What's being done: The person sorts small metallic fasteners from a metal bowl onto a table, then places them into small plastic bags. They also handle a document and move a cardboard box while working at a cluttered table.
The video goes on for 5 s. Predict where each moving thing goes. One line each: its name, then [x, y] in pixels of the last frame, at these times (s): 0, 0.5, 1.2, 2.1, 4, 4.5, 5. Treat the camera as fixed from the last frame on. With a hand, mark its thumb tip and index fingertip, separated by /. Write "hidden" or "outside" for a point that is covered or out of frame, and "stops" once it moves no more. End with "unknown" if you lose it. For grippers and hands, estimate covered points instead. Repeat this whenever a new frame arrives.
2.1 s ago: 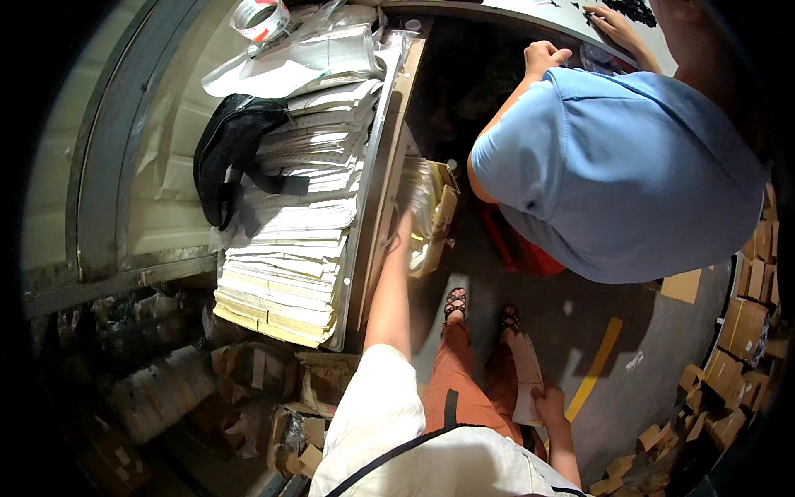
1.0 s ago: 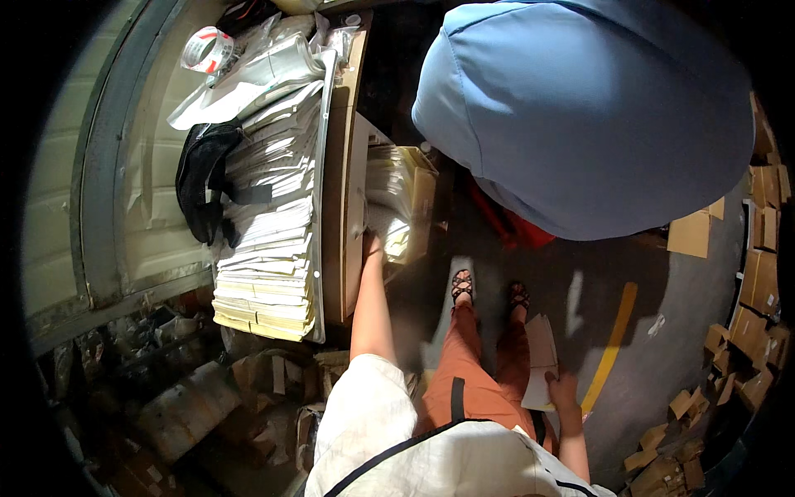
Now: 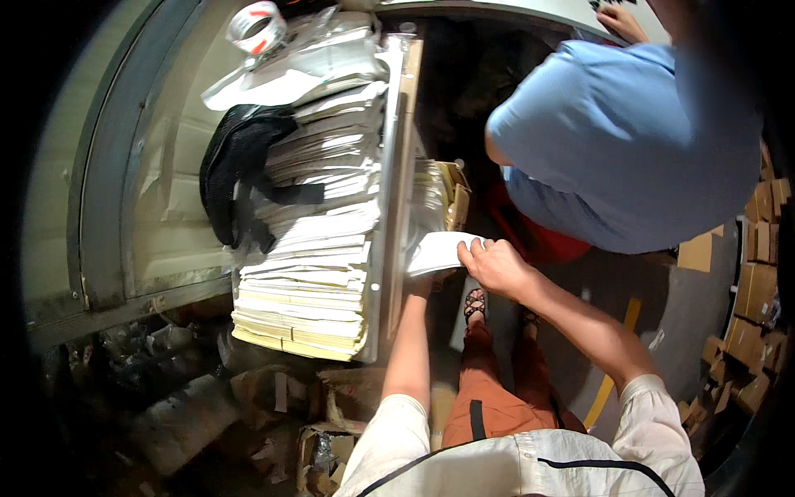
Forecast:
white paper document: [441, 251] [460, 230] hidden hidden hidden hidden hidden
left hand: [440, 249]/[424, 240] [452, 260]/[436, 246] [452, 276]/[436, 258] unknown
right hand: [476, 263]/[468, 244] [448, 210]/[452, 206] [418, 228]/[411, 213] [625, 394]/[618, 382] [752, 398]/[757, 379] [745, 321]/[745, 316] [762, 248]/[761, 246]

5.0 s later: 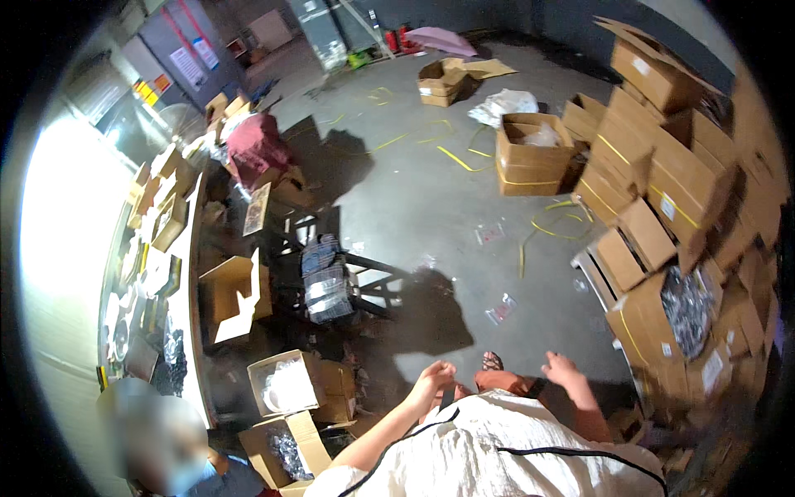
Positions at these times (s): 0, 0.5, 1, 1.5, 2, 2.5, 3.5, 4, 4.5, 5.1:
worn wooden stool: [257, 209] [257, 209] [257, 209] [257, 209] [271, 213] [283, 202] hidden hidden hidden hidden
open empty cardboard box: [234, 296] [234, 296] [234, 296] [234, 296] [234, 296] [235, 296] [214, 291] stops
left hand: [449, 371]/[451, 372] [391, 339]/[392, 345] [346, 266]/[341, 275] [295, 229]/[297, 234] [285, 273]/[284, 288] [245, 326]/[241, 331] [169, 268]/[169, 273] [165, 277]/[168, 278] [169, 246]/[171, 249] [175, 259]/[174, 264]
right hand: [542, 368]/[549, 358] [467, 260]/[469, 255] [391, 182]/[394, 182] [309, 170]/[308, 169] [282, 221]/[288, 223] [301, 217]/[307, 220] [176, 220]/[176, 227] [169, 241]/[162, 250] [172, 242]/[166, 252] [167, 250]/[169, 253]

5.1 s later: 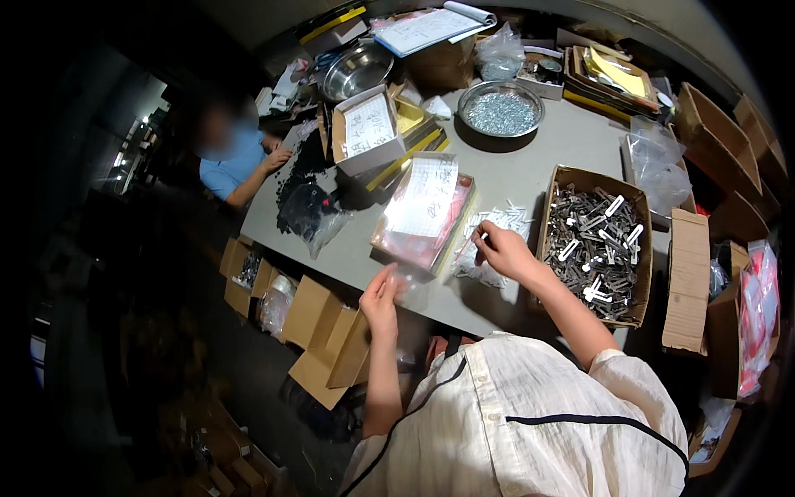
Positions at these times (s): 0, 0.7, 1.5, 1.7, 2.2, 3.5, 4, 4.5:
small clear zip bag: [400, 285] [395, 242] [462, 251] [459, 262] [456, 272] [478, 263] [487, 268] [490, 265]
left hand: [394, 278]/[395, 266] [411, 251]/[409, 245] [463, 259]/[463, 244] [461, 264]/[459, 252] [464, 274]/[459, 264] [491, 277]/[489, 262] [498, 272]/[497, 261] [501, 269]/[500, 260]
right hand: [475, 240]/[479, 238] [461, 173]/[467, 170] [481, 289]/[459, 266] [485, 264]/[481, 247] [498, 256]/[503, 248] [491, 273]/[480, 248] [570, 248]/[569, 232] [575, 232]/[579, 226]

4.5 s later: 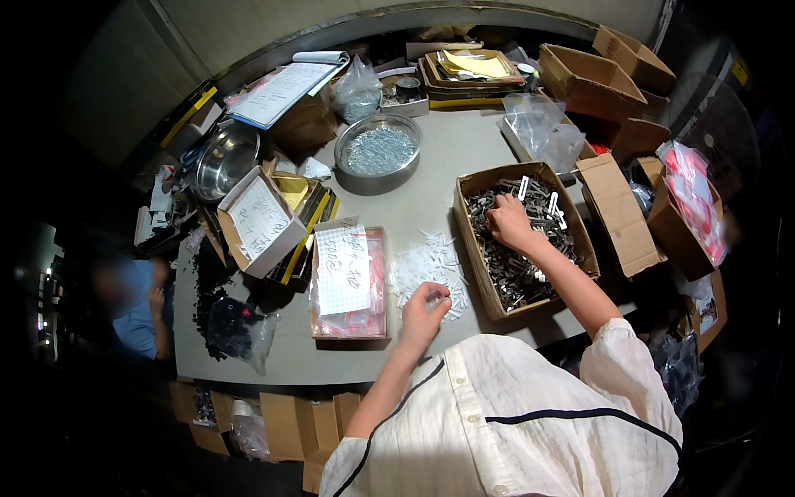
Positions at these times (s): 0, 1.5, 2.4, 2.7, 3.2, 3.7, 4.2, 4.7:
small clear zip bag: [436, 302] [416, 303] [463, 291] [456, 287] [450, 292] [440, 274] [420, 309] [366, 344]
flat slotted metal fastener: hidden hidden [466, 302] [454, 288] [452, 292] [441, 279] [424, 316] [369, 352]
left hand: [448, 300]/[443, 293] [427, 301]/[422, 296] [465, 279]/[460, 266] [472, 293]/[468, 278] [457, 296]/[470, 278] [427, 262]/[430, 256] [406, 293]/[406, 290] [347, 339]/[350, 336]
right hand: [493, 229]/[495, 222] [508, 186]/[516, 181] [471, 279]/[475, 274] [467, 277]/[471, 266] [463, 296]/[462, 280] [455, 271]/[457, 259] [423, 298]/[424, 289] [386, 340]/[386, 330]

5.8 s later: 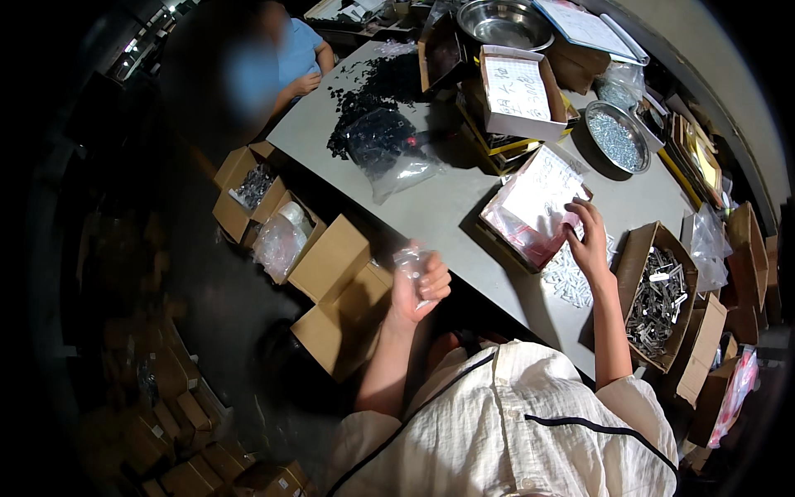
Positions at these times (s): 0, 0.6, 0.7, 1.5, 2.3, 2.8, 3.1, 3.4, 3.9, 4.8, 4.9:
small clear zip bag: [412, 265] [479, 252] [495, 236] [563, 266] [599, 252] [600, 257] [599, 261] [607, 270] [609, 280] [601, 270] [599, 261]
flat slotted metal fastener: hidden [473, 258] [492, 241] [559, 277] [590, 276] [597, 276] stops
left hand: [410, 239]/[427, 268] [444, 217]/[499, 244] [468, 225]/[489, 229] [558, 251]/[557, 246] [609, 248]/[604, 253] [602, 255]/[592, 258] [597, 273]/[595, 265] [600, 259]/[598, 249] [601, 267]/[600, 264] [598, 249]/[600, 247] [598, 256]/[600, 256]
right hand: [567, 229]/[568, 208] [503, 248]/[503, 245] [514, 243]/[514, 240] [566, 260]/[570, 255] [623, 259]/[618, 255] [624, 265]/[616, 261] [619, 276]/[619, 267] [625, 275]/[626, 269] [613, 282]/[617, 272] [621, 279]/[620, 273] [622, 275]/[621, 270]

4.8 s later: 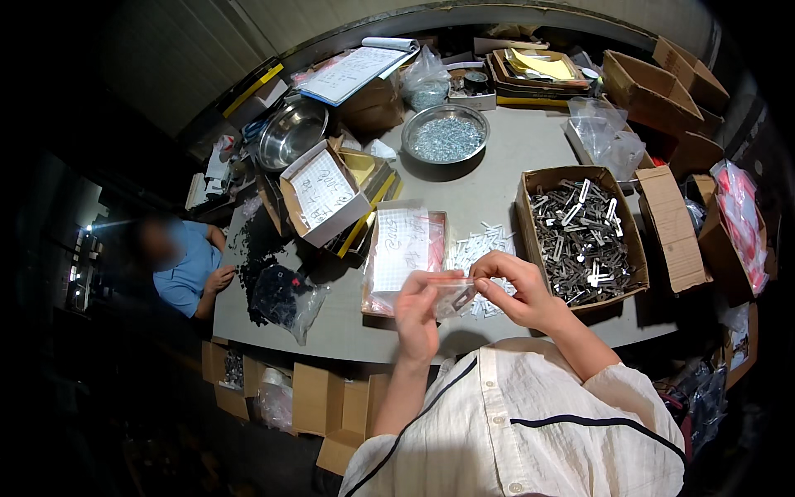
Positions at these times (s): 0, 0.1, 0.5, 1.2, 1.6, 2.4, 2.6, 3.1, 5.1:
small clear zip bag: [453, 296] [450, 286] [455, 289] [460, 298] [463, 305] [460, 306] [461, 307] [491, 332] [494, 332]
flat slotted metal fastener: [463, 298] [465, 297] [464, 298] [462, 300] [464, 306] [462, 314] [466, 318] [492, 335] hidden
left hand: [433, 283]/[443, 274] [447, 284]/[459, 276] [455, 287]/[472, 301] [474, 299]/[471, 291] [447, 301]/[448, 297] [445, 294]/[449, 297] [446, 289]/[450, 293] [424, 282]/[414, 269] [471, 305]/[468, 290]
right hand: [482, 286]/[478, 281] [480, 282]/[477, 277] [490, 270]/[488, 271] [484, 290]/[484, 284] [482, 298]/[483, 293] [486, 307]/[485, 303] [482, 289]/[482, 293] [510, 332]/[504, 320] [493, 297]/[485, 288]

